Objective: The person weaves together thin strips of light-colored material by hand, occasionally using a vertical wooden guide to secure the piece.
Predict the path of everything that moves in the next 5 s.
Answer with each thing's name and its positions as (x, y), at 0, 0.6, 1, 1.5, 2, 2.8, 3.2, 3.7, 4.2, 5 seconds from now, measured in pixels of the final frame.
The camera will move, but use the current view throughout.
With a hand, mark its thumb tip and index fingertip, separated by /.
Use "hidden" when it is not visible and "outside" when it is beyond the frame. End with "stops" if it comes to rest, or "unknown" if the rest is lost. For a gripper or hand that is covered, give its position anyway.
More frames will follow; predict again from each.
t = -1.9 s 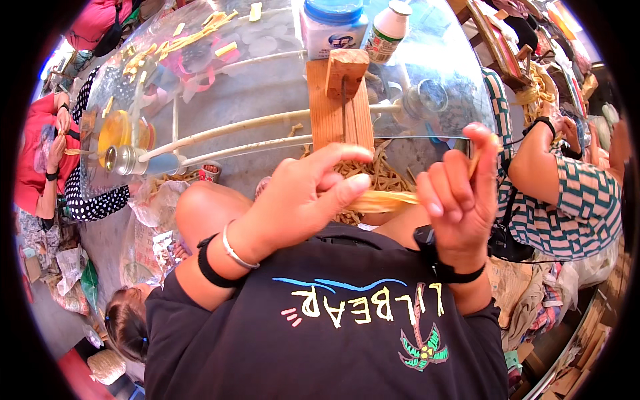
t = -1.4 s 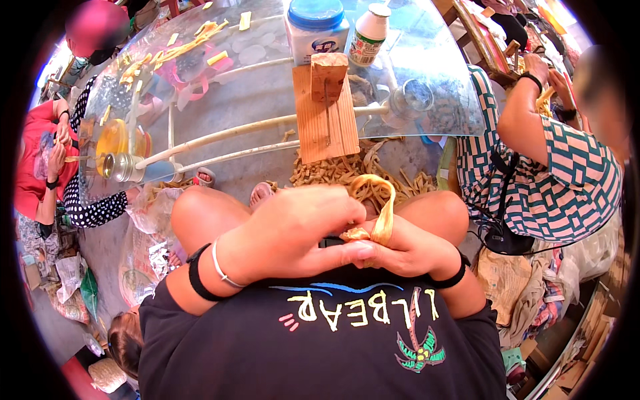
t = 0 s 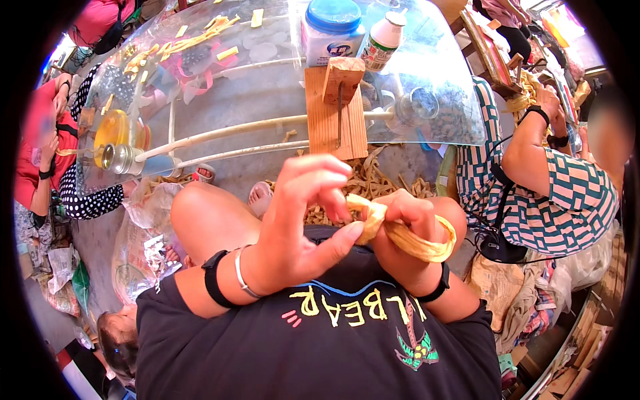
pale yellow strip: (410, 240) (389, 234) (394, 228) (407, 231) (386, 220) (355, 186) (338, 128) (365, 159) (346, 229) (422, 214)
left hand: (361, 227)/(355, 192) (304, 225)/(297, 222) (344, 225)/(355, 199) (349, 233)/(362, 212) (331, 231)/(332, 218) (331, 202)/(325, 179) (320, 129)/(313, 124) (345, 162)/(341, 129) (368, 190)/(367, 164) (356, 213)/(362, 185)
right hand: (364, 221)/(384, 211) (363, 225)/(371, 227) (359, 219)/(365, 227) (358, 223)/(365, 228) (362, 219)/(363, 232) (346, 184)/(351, 173) (350, 128)/(359, 122) (353, 173)/(347, 155) (335, 255)/(340, 258) (372, 225)/(382, 208)

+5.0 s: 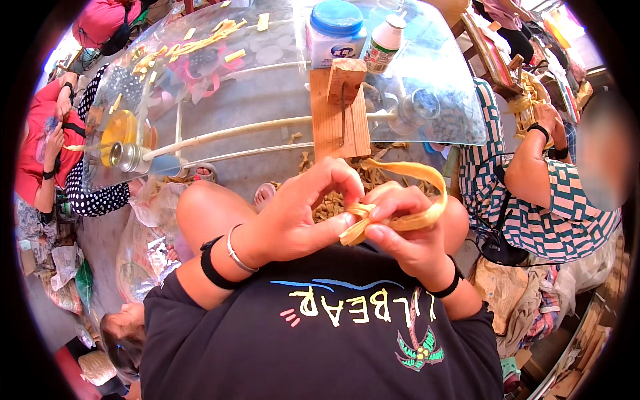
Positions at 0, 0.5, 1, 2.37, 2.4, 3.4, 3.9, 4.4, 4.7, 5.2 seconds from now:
pale yellow strip: (412, 220) (401, 231) (368, 234) (362, 203) (360, 198) (405, 164) (355, 222) (389, 220) (392, 230) (385, 272)
left hand: (348, 218)/(353, 191) (360, 215)/(361, 197) (310, 240)/(301, 240) (335, 217)/(328, 206) (335, 209)/(327, 199) (343, 181)/(339, 149) (352, 222)/(353, 195) (340, 253)/(334, 249) (341, 249)/(348, 223) (342, 240)/(348, 220)
right hand: (364, 229)/(373, 214) (368, 216)/(384, 210) (366, 235)/(368, 232) (338, 217)/(344, 176) (339, 205)/(346, 174) (413, 164)/(393, 154) (338, 249)/(338, 268) (351, 226)/(347, 219) (354, 252)/(357, 241) (349, 232)/(369, 223)

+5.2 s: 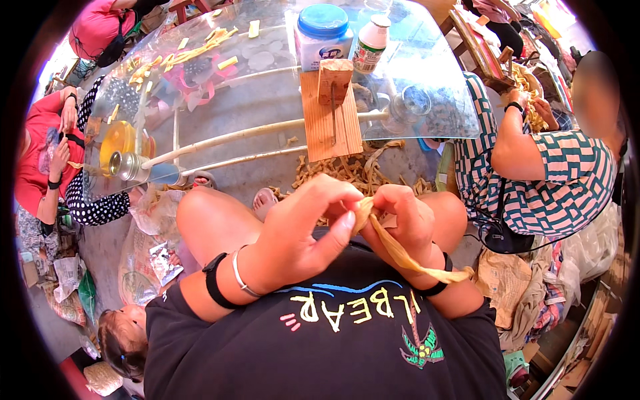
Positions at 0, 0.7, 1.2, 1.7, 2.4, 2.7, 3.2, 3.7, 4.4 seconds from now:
pale yellow strip: (395, 249) (385, 220) (379, 209) (347, 181) (347, 133) (339, 124) (320, 128) (372, 171) (348, 184)
left hand: (349, 217)/(354, 195) (336, 229)/(345, 196) (339, 218)/(344, 200) (300, 182)/(291, 172) (322, 147)/(317, 136) (322, 127)/(315, 121) (307, 132)/(309, 119) (339, 169)/(351, 166) (322, 182)/(319, 171)
right hand: (355, 214)/(375, 201) (365, 201)/(363, 228) (351, 196)/(356, 226) (363, 167)/(361, 205) (357, 131)/(359, 125) (348, 118)/(351, 116) (350, 162)/(361, 143) (433, 130)/(408, 116) (333, 219)/(344, 243)

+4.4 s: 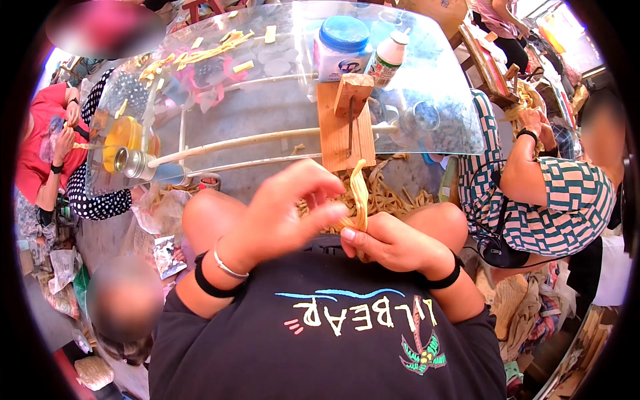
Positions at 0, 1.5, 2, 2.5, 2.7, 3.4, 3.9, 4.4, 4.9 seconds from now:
pale yellow strip: (360, 200) (365, 232) (387, 248) (378, 247) (364, 213) (356, 186) (371, 211) (393, 209) (383, 218)
left hand: (337, 200)/(334, 187) (321, 225)/(318, 215) (337, 257)/(354, 229) (323, 251)/(328, 240) (312, 204)/(303, 194) (341, 206)/(353, 183) (348, 215)/(348, 209) (353, 225)/(362, 223) (351, 213)/(362, 197)
right hand: (344, 234)/(353, 257) (368, 230)/(369, 248) (362, 236)/(377, 261) (381, 243)/(400, 264) (382, 216)/(392, 241) (367, 195)/(364, 215) (350, 228)/(356, 236) (363, 212)/(359, 214) (368, 222)/(365, 208)

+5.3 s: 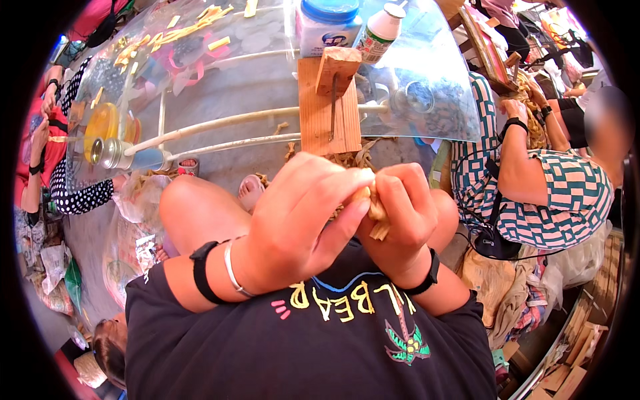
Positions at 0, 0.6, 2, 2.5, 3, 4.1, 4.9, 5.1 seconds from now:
pale yellow strip: (373, 205) (363, 233) (334, 124) (336, 118) (330, 115) hidden hidden hidden
long pale yellow strip with a thick end: hidden hidden hidden hidden hidden hidden (410, 158) (441, 161)
left hand: (356, 199)/(361, 181) (342, 236)/(325, 229) (309, 130)/(298, 123) (322, 117)/(305, 117) (320, 111)/(305, 114) (238, 154)/(238, 168) (209, 163)/(215, 170) (245, 185)/(250, 190)
right hand: (359, 191)/(373, 190) (360, 232)/(376, 223) (364, 129)/(370, 131) (348, 115)/(357, 115) (342, 117)/(352, 114) (373, 164)/(369, 157) (412, 169)/(412, 168) (439, 188)/(440, 188)

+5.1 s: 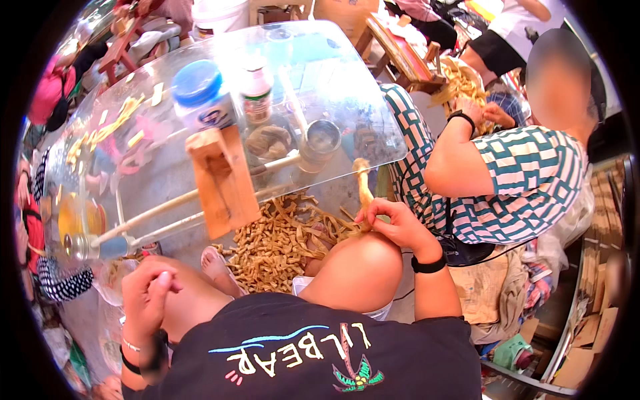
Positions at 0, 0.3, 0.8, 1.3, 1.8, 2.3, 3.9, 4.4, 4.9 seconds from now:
long pale yellow strip with a thick end: (364, 195) (266, 232) (235, 255) (240, 247) (245, 242) (259, 236) (269, 282) (373, 230) (309, 249)
thin pale yellow strip: hidden hidden hidden hidden hidden hidden hidden (208, 266) (219, 258)
left hand: (168, 273)/(175, 275) (248, 289)/(245, 283) (243, 288)/(240, 262) (247, 269)/(244, 238) (250, 268)/(247, 234) (260, 267)/(255, 242) (249, 275)/(255, 267) (148, 235)/(152, 231) (183, 266)/(186, 265)
right hand: (369, 223)/(370, 223) (295, 278)/(289, 276) (257, 296)/(256, 286) (256, 276)/(253, 263) (262, 267)/(260, 258) (255, 258)/(254, 241) (261, 267)/(247, 275) (463, 180)/(454, 173) (327, 222)/(332, 208)

